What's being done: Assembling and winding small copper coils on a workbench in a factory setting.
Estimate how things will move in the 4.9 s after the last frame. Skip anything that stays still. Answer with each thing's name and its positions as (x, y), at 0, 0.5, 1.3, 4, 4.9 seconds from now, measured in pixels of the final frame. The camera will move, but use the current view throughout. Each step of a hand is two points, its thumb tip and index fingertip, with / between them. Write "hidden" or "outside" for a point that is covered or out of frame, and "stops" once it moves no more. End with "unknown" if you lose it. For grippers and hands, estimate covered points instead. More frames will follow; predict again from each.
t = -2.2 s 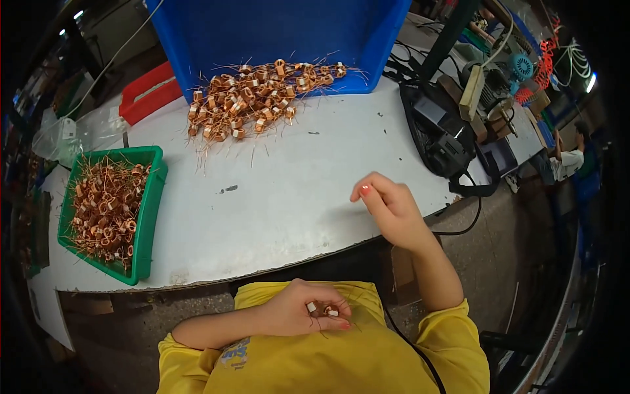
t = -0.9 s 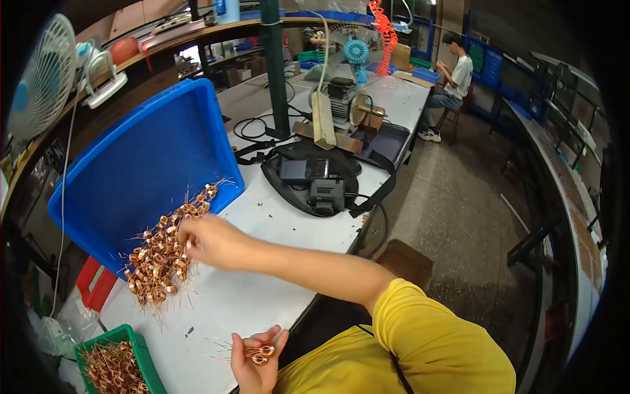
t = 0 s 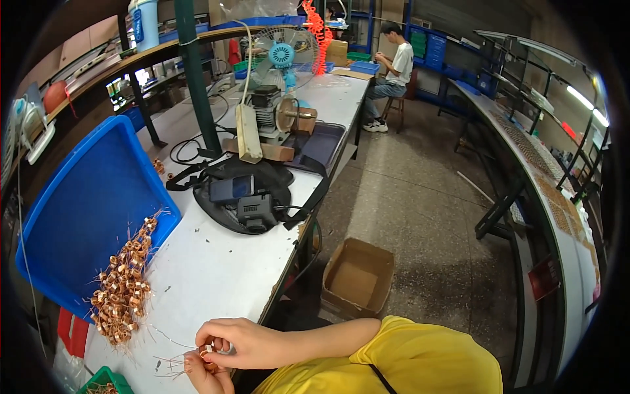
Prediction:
bunch of copper coils: (211, 366) (214, 364) (231, 363) outside (206, 343)
copper coil with white tape: (208, 350) (211, 346) (233, 349) (280, 392) hidden
left hand: (190, 350)/(201, 343) (208, 348)/(206, 333) (224, 355)/(225, 344) (284, 392)/(268, 387) (214, 336)/(212, 341)
right hand: (213, 357)/(207, 348) (218, 352)/(213, 343) (258, 356)/(224, 322) (331, 261)/(328, 269) (283, 299)/(281, 311)

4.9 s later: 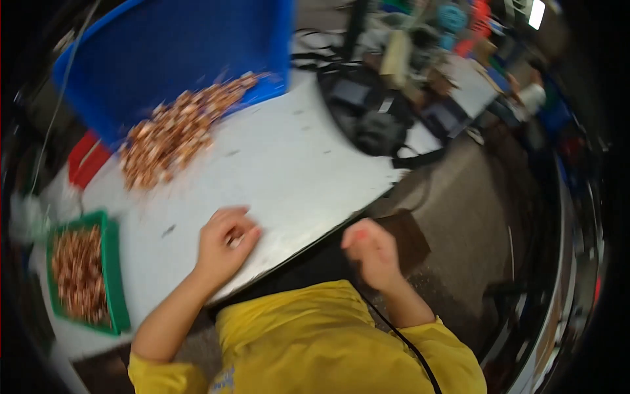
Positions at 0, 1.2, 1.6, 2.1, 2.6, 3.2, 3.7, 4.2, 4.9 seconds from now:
bunch of copper coils: (234, 238) hidden hidden (189, 239) (201, 245) (202, 241) (206, 247) (213, 249) (217, 251)
left hand: (249, 234)/(242, 240) (186, 200)/(192, 206) (186, 209)/(187, 214) (180, 208)/(183, 222) (195, 214)/(195, 235) (198, 214)/(200, 234) (202, 218)/(204, 237) (209, 218)/(216, 238) (219, 226)/(226, 244)
right hand: (352, 233)/(341, 244) (328, 251)/(324, 262) (326, 250)/(324, 261) (326, 255)/(322, 260) (328, 255)/(321, 262) (327, 254)/(320, 262) (325, 254)/(320, 263) (230, 134)/(231, 143) (217, 107)/(209, 98)

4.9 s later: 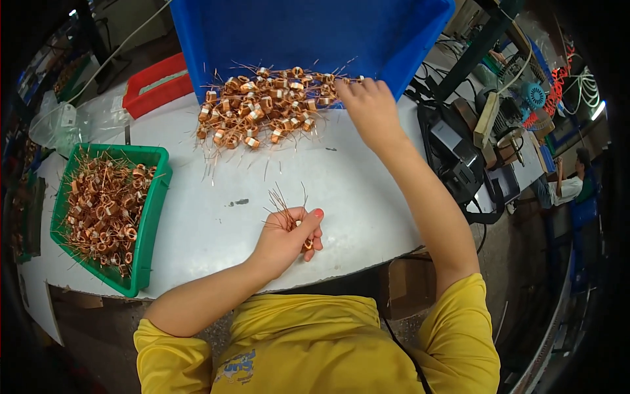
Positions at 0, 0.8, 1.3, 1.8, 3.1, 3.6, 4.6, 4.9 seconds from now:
bunch of copper coils: (304, 238) (333, 268) (338, 296) (347, 298) (342, 288) (342, 326) (312, 270) (301, 247)
copper coil with white tape: (356, 83) (351, 251) (352, 284) (360, 293) (362, 294) (370, 333) (329, 258) (315, 227)
left hand: (317, 215)/(316, 234) (345, 254)/(349, 240) (347, 285)/(361, 269) (355, 295)/(364, 277) (365, 304)/(361, 286) (366, 343)/(365, 329) (329, 269)/(327, 255) (310, 230)/(308, 219)
right hand: (349, 97)/(346, 86) (369, 284)/(376, 252) (352, 315)/(371, 245) (368, 312)/(396, 243) (356, 301)/(363, 252) (378, 311)/(364, 313) (449, 263)/(436, 272) (443, 262)/(430, 271)

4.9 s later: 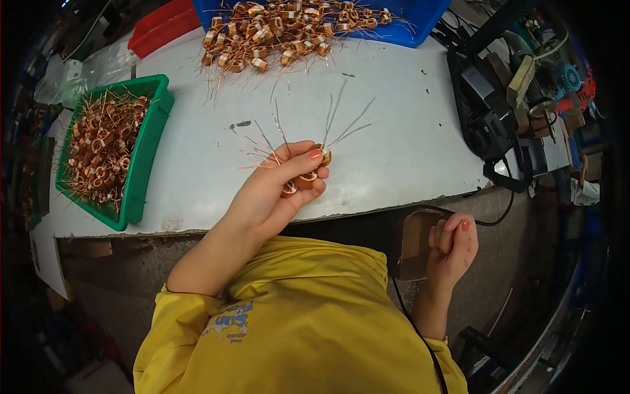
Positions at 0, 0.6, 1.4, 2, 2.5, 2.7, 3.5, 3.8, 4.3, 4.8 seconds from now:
copper coil with white tape: hidden hidden hidden hidden hidden (241, 3) outside (362, 169) (362, 233) (368, 244)
left hand: (315, 155)/(315, 145) (329, 178)/(326, 170) (45, 100)/(40, 104) (212, 25)/(211, 22) (238, 4)/(243, 2) (236, 11)/(243, 11) outside (356, 164)/(357, 145) (351, 234)/(358, 216) (359, 252)/(368, 230)
right hand: (466, 221)/(451, 228) (454, 214)/(441, 219) (436, 193)/(424, 203) (431, 207)/(417, 214) (447, 220)/(431, 228) (441, 216)/(426, 223) (428, 209)/(416, 216) (403, 212)/(406, 195) (357, 259)/(389, 185) (370, 269)/(408, 194)

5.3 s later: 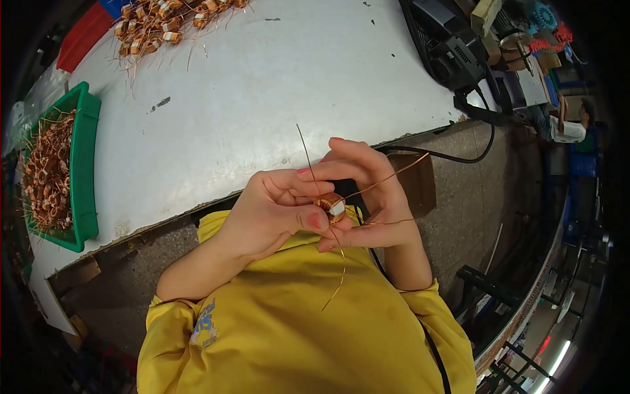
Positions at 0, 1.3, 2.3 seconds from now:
copper coil with white tape: (331, 207) (339, 244) (279, 218)
left hand: (323, 223)/(331, 189) (338, 259)/(330, 247) (319, 215)/(299, 232)
right hand: (322, 255)/(329, 142) (339, 222)/(318, 217) outside

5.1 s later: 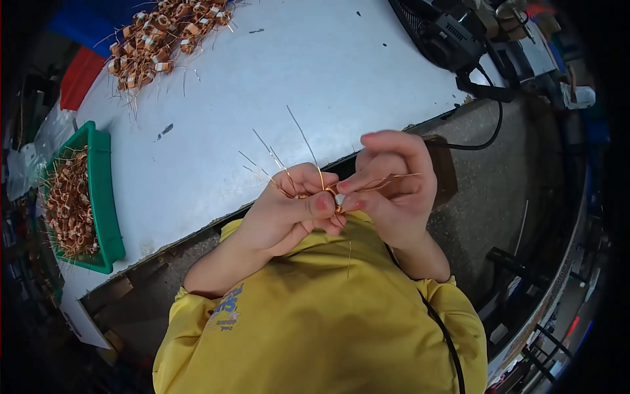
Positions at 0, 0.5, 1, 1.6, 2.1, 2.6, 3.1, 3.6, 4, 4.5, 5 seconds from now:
copper coil with white tape: (300, 197) (305, 201) (304, 205) (309, 232) (258, 232) (246, 228) (234, 224) (221, 219) (235, 208) (236, 221) (245, 226)
copper coil with white tape: (335, 200) (350, 202) (350, 208) (350, 238) (287, 233) hidden hidden hidden hidden hidden hidden
copper coil with white tape: hidden hidden hidden hidden hidden hidden hidden (196, 36) (241, 156) (258, 181) (269, 207)
left hand: (322, 205)/(336, 180) (338, 210)/(345, 184) (345, 217)/(346, 192) (353, 250)/(343, 241) (282, 251)/(272, 229) (287, 277)/(300, 267) (269, 218)/(290, 244) (226, 172)/(255, 185) (230, 166)/(246, 148) (247, 197)/(248, 173) (265, 229)/(277, 158)
right hand: (345, 230)/(371, 138) (342, 243)/(344, 138) (362, 251)/(365, 140) (352, 215)/(327, 206) (532, 160)/(524, 149) (300, 105)/(295, 119) (172, 21)/(184, 13) (206, 34)/(198, 22) (246, 171)/(230, 153) (295, 183)/(283, 149) (274, 250)/(250, 148)

